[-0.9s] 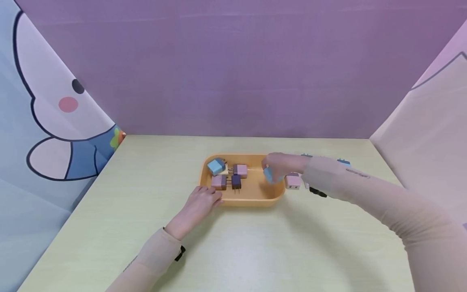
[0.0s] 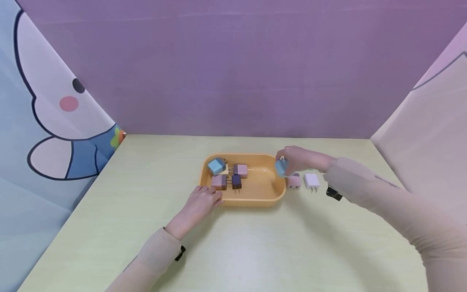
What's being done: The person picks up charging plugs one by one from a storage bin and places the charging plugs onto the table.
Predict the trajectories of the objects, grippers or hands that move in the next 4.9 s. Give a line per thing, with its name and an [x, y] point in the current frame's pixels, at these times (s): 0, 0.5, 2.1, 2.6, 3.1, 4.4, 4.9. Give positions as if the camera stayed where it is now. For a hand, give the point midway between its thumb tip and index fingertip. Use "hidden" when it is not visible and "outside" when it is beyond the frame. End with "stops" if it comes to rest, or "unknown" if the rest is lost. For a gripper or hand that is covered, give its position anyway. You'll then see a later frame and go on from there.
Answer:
light blue charging plug: [282, 168] [295, 168] [326, 173] hidden hidden [330, 182] [330, 182]
right hand: [280, 168] [294, 168] [323, 172] unknown

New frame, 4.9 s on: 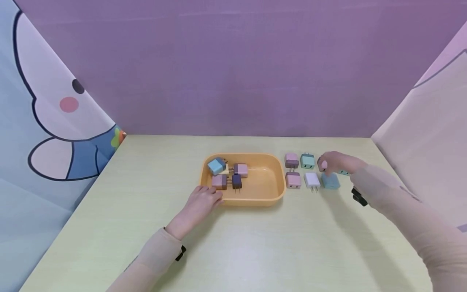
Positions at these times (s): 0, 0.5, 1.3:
right hand: [321, 170] [301, 160] unknown

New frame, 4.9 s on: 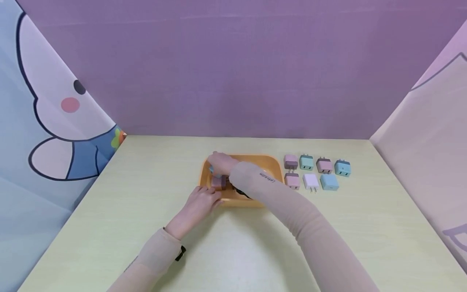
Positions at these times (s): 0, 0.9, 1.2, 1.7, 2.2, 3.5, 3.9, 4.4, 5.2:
two-tone blue charging plug: [212, 169] [226, 169] [233, 169] [249, 168] [261, 167] [304, 167] [319, 167] [334, 171] [347, 179]
right hand: [211, 170] [226, 171] [234, 170] [248, 170] [259, 171] [303, 169] [317, 170] [333, 174] [346, 182]

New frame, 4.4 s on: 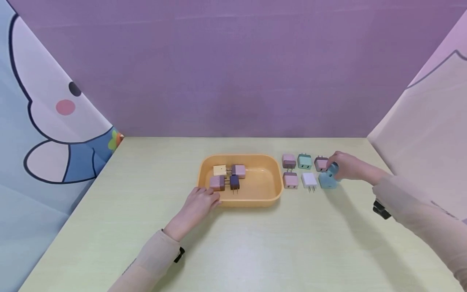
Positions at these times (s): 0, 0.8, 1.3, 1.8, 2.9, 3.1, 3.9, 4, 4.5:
two-tone blue charging plug: [332, 170] [345, 178] [344, 184] [346, 186] [347, 186] [347, 186] [347, 186] [347, 186] hidden
right hand: [331, 173] [344, 180] [343, 184] [343, 187] [345, 179] [340, 175] [310, 168] [307, 166] unknown

